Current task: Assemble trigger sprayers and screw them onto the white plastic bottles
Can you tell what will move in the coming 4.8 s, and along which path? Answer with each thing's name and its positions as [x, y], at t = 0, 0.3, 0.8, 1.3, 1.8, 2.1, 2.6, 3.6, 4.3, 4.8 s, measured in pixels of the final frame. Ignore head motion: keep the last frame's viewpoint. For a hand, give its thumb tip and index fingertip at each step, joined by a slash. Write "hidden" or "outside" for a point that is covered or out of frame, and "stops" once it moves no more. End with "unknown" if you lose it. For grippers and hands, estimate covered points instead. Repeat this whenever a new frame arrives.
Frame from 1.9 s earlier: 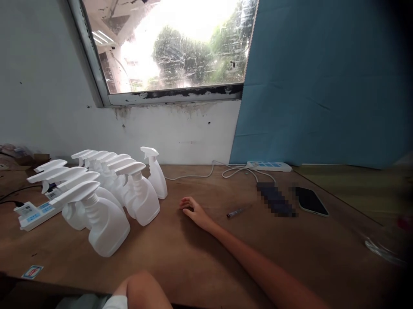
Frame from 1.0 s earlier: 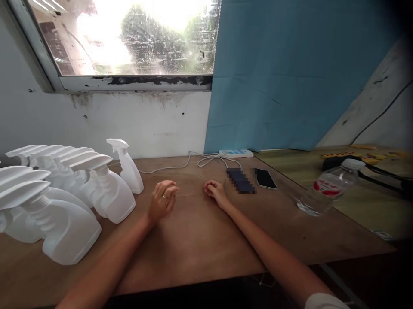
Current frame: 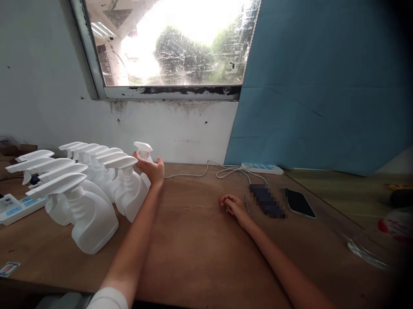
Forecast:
white plastic bottle: [146, 176] [158, 172] [187, 190] [198, 190] [199, 191] [200, 190] [181, 165] [204, 154] [202, 159] [220, 171]
white trigger sprayer head: [144, 148] [156, 145] [227, 196] [233, 199] [232, 200] [235, 202] [260, 190] [245, 192] [244, 191] [237, 192]
thin white dip tube: hidden hidden hidden hidden hidden hidden [238, 165] [228, 174] [226, 175] hidden
left hand: [159, 159]/[139, 151] [168, 172]/[155, 160] [198, 202]/[212, 191] [188, 195]/[189, 179] [186, 192]/[187, 183] [188, 190]/[186, 183] [177, 174]/[175, 175] [208, 167]/[202, 165] [198, 163]/[194, 157] [214, 171]/[207, 159]
right hand: [225, 201]/[222, 201] [224, 201]/[223, 201] [221, 197]/[218, 196] [224, 193]/[224, 199] [228, 200]/[225, 195] [230, 200]/[224, 195] [252, 189]/[259, 184] [238, 191]/[241, 185] [238, 191]/[240, 186] [232, 191]/[232, 186]

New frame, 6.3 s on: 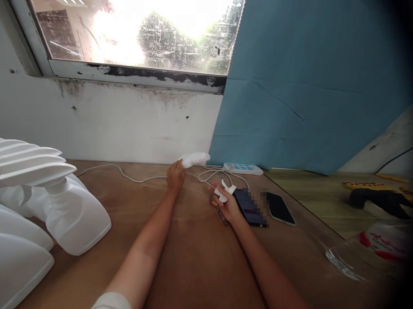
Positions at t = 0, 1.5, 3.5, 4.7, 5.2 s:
white plastic bottle: [194, 160] [184, 157] stops
white trigger sprayer head: [225, 191] [208, 214] [208, 214] [206, 215] [205, 216]
thin white dip tube: [200, 178] [192, 190] stops
left hand: [185, 168]/[182, 160] [180, 169]/[173, 167] outside [173, 228]/[178, 227] unknown
right hand: [218, 187]/[214, 184] [233, 171]/[236, 171] [175, 244]/[171, 249] [213, 212]/[207, 209] [205, 212]/[203, 208]

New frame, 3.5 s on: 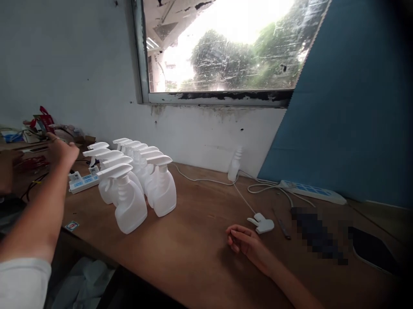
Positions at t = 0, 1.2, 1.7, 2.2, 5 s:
white trigger sprayer head: [262, 224] [260, 224] [257, 226] [258, 225] [238, 227]
white spray bottle with trigger: hidden [98, 202] [98, 202] [84, 205] hidden
left hand: [74, 124]/[58, 136] [227, 222]/[231, 223] [69, 192]/[60, 187] [93, 204]/[68, 203] unknown
right hand: [232, 231]/[228, 235] [269, 221]/[262, 217] [259, 220]/[256, 217] [260, 221]/[258, 217] [237, 234]/[237, 222]

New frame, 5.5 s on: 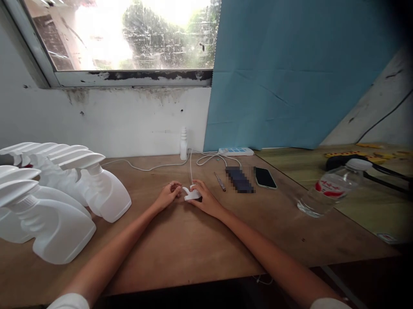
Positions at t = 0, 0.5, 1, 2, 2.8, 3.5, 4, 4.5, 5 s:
white trigger sprayer head: [192, 195] [174, 186] [171, 189] [163, 189] [152, 189] [150, 192] [156, 192] [159, 193] [156, 195]
thin white dip tube: [191, 169] [185, 164] [196, 181] [199, 246] [193, 203] stops
small screwdriver: [220, 182] [220, 182] [220, 182] [220, 182] [217, 181] [181, 199] stops
left hand: [182, 186]/[182, 185] [178, 185]/[177, 183] [176, 185]/[174, 179] [171, 185]/[165, 183] [161, 181]/[158, 178] [156, 175]/[158, 182] [164, 177]/[162, 185] [168, 181]/[164, 185] [170, 180]/[166, 186]
right hand: [189, 201]/[190, 192] [184, 186]/[185, 178] [184, 184]/[183, 187] [178, 206]/[183, 213] [216, 181]/[221, 185] [181, 200]/[177, 196] [181, 201]/[175, 198] [179, 201]/[179, 202] [180, 197]/[180, 197]

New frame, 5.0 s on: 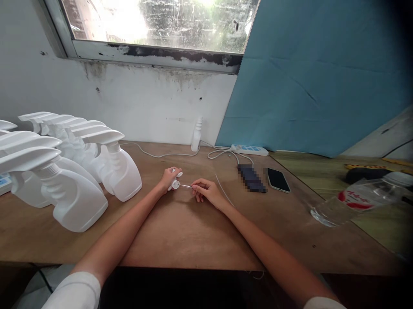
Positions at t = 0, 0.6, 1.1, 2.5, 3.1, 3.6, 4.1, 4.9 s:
white trigger sprayer head: [175, 181] [172, 181] [174, 181] hidden [208, 177] [207, 180] stops
small screwdriver: [192, 188] [200, 176] [204, 174] [195, 186] [218, 171] [155, 142] hidden hidden
small white ring gasket: hidden [179, 196] [179, 196] [189, 189] [204, 182] [214, 177] stops
white plastic bottle: [123, 175] [123, 175] [123, 175] [123, 175] [123, 175] [123, 175] [158, 170] [216, 170]
white trigger sprayer head: [106, 137] [106, 137] [106, 137] [106, 137] [106, 137] [106, 137] [190, 136] [258, 166]
right hand: [194, 186]/[193, 187] [206, 177]/[198, 172] [215, 171]/[200, 168] [192, 192]/[189, 192] [217, 176]/[214, 179] [144, 163]/[146, 154] [177, 146]/[182, 148] [249, 160]/[245, 166]

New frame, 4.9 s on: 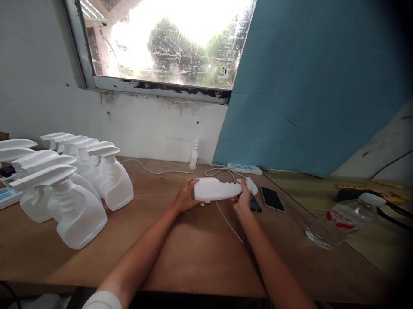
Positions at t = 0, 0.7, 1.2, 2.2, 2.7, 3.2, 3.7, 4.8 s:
small screwdriver: hidden hidden hidden [235, 180] [227, 186] [227, 185] hidden [212, 194]
white plastic bottle: [213, 189] [207, 191] [207, 186] [179, 151] [190, 153] stops
white trigger sprayer head: [250, 186] [249, 185] [250, 186] [252, 190] [241, 190] [240, 187] [193, 184] [175, 196]
thin white dip tube: hidden hidden hidden [215, 206] [212, 212] [245, 228] hidden [246, 224]
left hand: [204, 205]/[199, 180] [195, 188]/[195, 190] [197, 192]/[191, 176] [177, 161]/[175, 162] [191, 164]/[185, 162] [189, 167]/[185, 162] [175, 181]/[180, 185] [182, 189]/[176, 190]

